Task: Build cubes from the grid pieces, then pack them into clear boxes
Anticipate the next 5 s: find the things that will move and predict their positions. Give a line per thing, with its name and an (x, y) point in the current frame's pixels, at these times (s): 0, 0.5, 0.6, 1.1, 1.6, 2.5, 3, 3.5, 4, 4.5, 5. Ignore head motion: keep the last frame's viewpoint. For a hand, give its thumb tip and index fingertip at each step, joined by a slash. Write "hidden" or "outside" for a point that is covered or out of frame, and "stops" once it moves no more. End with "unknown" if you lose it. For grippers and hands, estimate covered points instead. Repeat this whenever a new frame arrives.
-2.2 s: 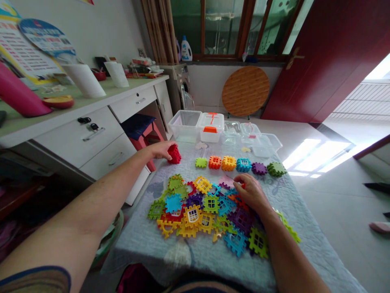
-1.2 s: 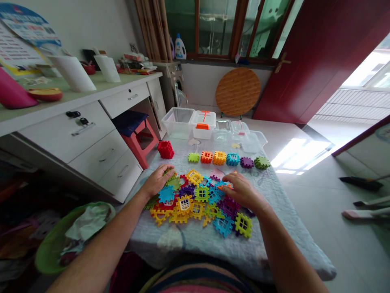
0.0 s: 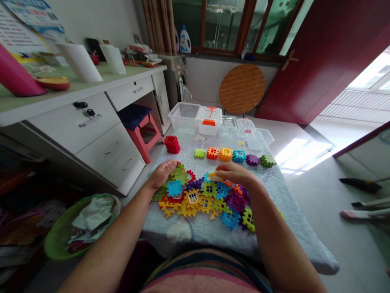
yellow frame piece: (215, 177) (224, 179) (224, 179) (224, 179) (224, 179) (223, 179) (229, 168) (224, 153) (226, 152) hidden hidden
yellow window piece: hidden (217, 191) (217, 191) (220, 189) (222, 184) (222, 181) (228, 167) (224, 151) stops
blue window piece: hidden hidden hidden hidden hidden hidden (222, 185) (222, 185) (222, 185) (235, 181) (233, 180)
left hand: (177, 163)/(182, 164) (180, 165)/(182, 165) (180, 166)/(182, 166) (180, 168)/(182, 165) stops
right hand: (217, 173)/(218, 178) (222, 185)/(217, 174) (224, 184)/(219, 174) (219, 198)/(216, 186) (224, 174)/(223, 171) (220, 187)/(221, 176) (227, 173)/(225, 156) (227, 156)/(222, 141) (237, 156)/(237, 138) (238, 187)/(236, 179) (244, 184)/(239, 174)

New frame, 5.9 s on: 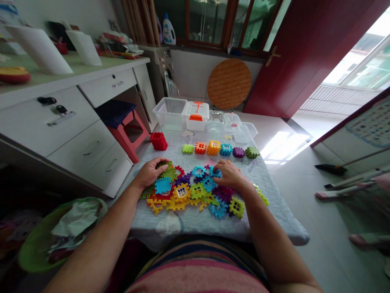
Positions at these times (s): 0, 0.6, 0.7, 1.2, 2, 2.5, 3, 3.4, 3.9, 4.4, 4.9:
blue frame piece: (199, 172) (200, 166) (211, 162) (215, 170) (229, 145) stops
blue window piece: (216, 173) (213, 172) (213, 172) (215, 172) (229, 146) (225, 147) (227, 148) hidden hidden hidden hidden
blue window piece: (208, 184) (208, 184) (208, 184) (208, 184) (208, 184) (208, 184) (208, 184) (208, 184) (207, 180) (211, 173) (213, 171)
right hand: (214, 177)/(213, 173) (202, 172)/(200, 160) (211, 168)/(207, 157) (217, 177)/(211, 163) (232, 150)/(227, 139) (228, 153)/(222, 141) (229, 165)/(226, 157) (214, 182)/(212, 179) (213, 180)/(208, 173) (212, 176)/(212, 174) (213, 176)/(213, 166)

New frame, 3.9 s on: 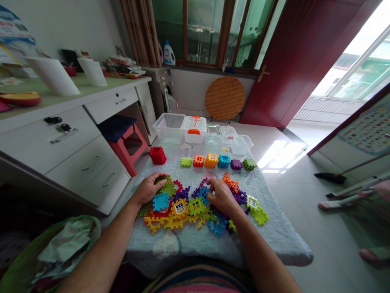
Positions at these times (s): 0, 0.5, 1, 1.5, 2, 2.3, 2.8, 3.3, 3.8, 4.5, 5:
blue window piece: (206, 195) (209, 187) (211, 184) (212, 182) (212, 182) (212, 182) (212, 182) (212, 182) (212, 182) (212, 183) (222, 171)
blue window piece: (218, 225) (218, 225) (218, 225) (218, 225) (216, 225) (219, 217) (221, 206) (214, 179) (213, 180) (212, 181) (222, 169)
right hand: (212, 194)/(207, 187) (210, 190)/(210, 187) (212, 189)/(211, 179) (221, 188)/(219, 183) (216, 236)/(214, 215) (221, 220)/(217, 218) (226, 205)/(225, 207) (219, 176)/(217, 176) (211, 185)/(212, 175) (212, 187)/(210, 174) (222, 176)/(219, 163)

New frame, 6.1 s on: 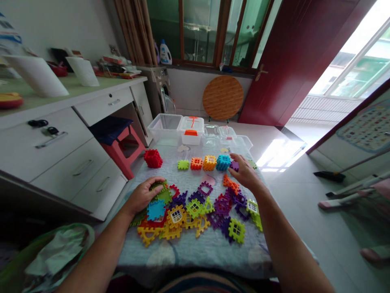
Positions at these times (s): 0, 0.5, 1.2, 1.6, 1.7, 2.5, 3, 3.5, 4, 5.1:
solid blue grid piece: (156, 210) (156, 210) (161, 207) (181, 182) (190, 180) (188, 183) (220, 161) (224, 158) stops
left hand: (163, 186)/(164, 182) (159, 186)/(163, 183) (157, 216)/(163, 209) (177, 186)/(184, 178) (185, 183)/(192, 177) (169, 183)/(169, 180) (164, 182)/(163, 179) (146, 234)/(149, 196) (158, 219)/(160, 192) (174, 180)/(174, 176)
right hand: (230, 170)/(228, 156) (227, 186)/(224, 182) (228, 185)/(225, 183) (227, 185)/(225, 183) (228, 185)/(225, 184) (189, 189)/(190, 181) (218, 168)/(215, 157) (224, 164)/(221, 155) (236, 177)/(233, 170) (213, 194)/(200, 187)

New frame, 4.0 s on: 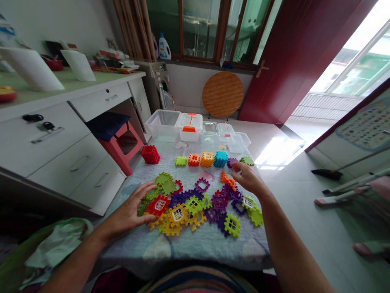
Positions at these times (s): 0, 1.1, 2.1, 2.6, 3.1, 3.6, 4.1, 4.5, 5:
purple window piece: hidden hidden hidden hidden (221, 195) (223, 195) (227, 189) stops
left hand: (155, 214)/(157, 187) (171, 176)/(171, 172) stops
right hand: (232, 173)/(230, 166) (210, 190)/(197, 182) (204, 187)/(203, 181) (205, 188)/(202, 178) (218, 174)/(216, 170) (226, 207)/(223, 195) (232, 194)/(231, 188) (241, 190)/(237, 191) (240, 194)/(239, 190)

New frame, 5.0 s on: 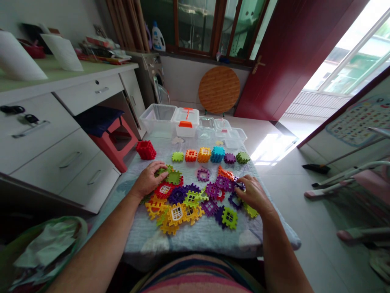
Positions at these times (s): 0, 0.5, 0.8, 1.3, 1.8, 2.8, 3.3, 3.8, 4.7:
purple frame piece: (203, 175) (203, 175) (203, 175) (203, 175) (203, 175) (229, 157) stops
purple window piece: (224, 183) (222, 179) (205, 172) (203, 172) (203, 174) (229, 155) stops
dark purple piece with white window: (238, 183) (238, 183) (238, 183) (238, 183) (238, 183) (238, 183) (238, 183) (240, 181) (208, 177)
right hand: (236, 187)/(235, 184) (227, 181)/(223, 182) (212, 168)/(208, 168) (201, 179)/(202, 169) (201, 181)/(201, 172) (230, 162)/(227, 153) (231, 165)/(231, 161) (238, 186)/(236, 177) (205, 182)/(205, 173)

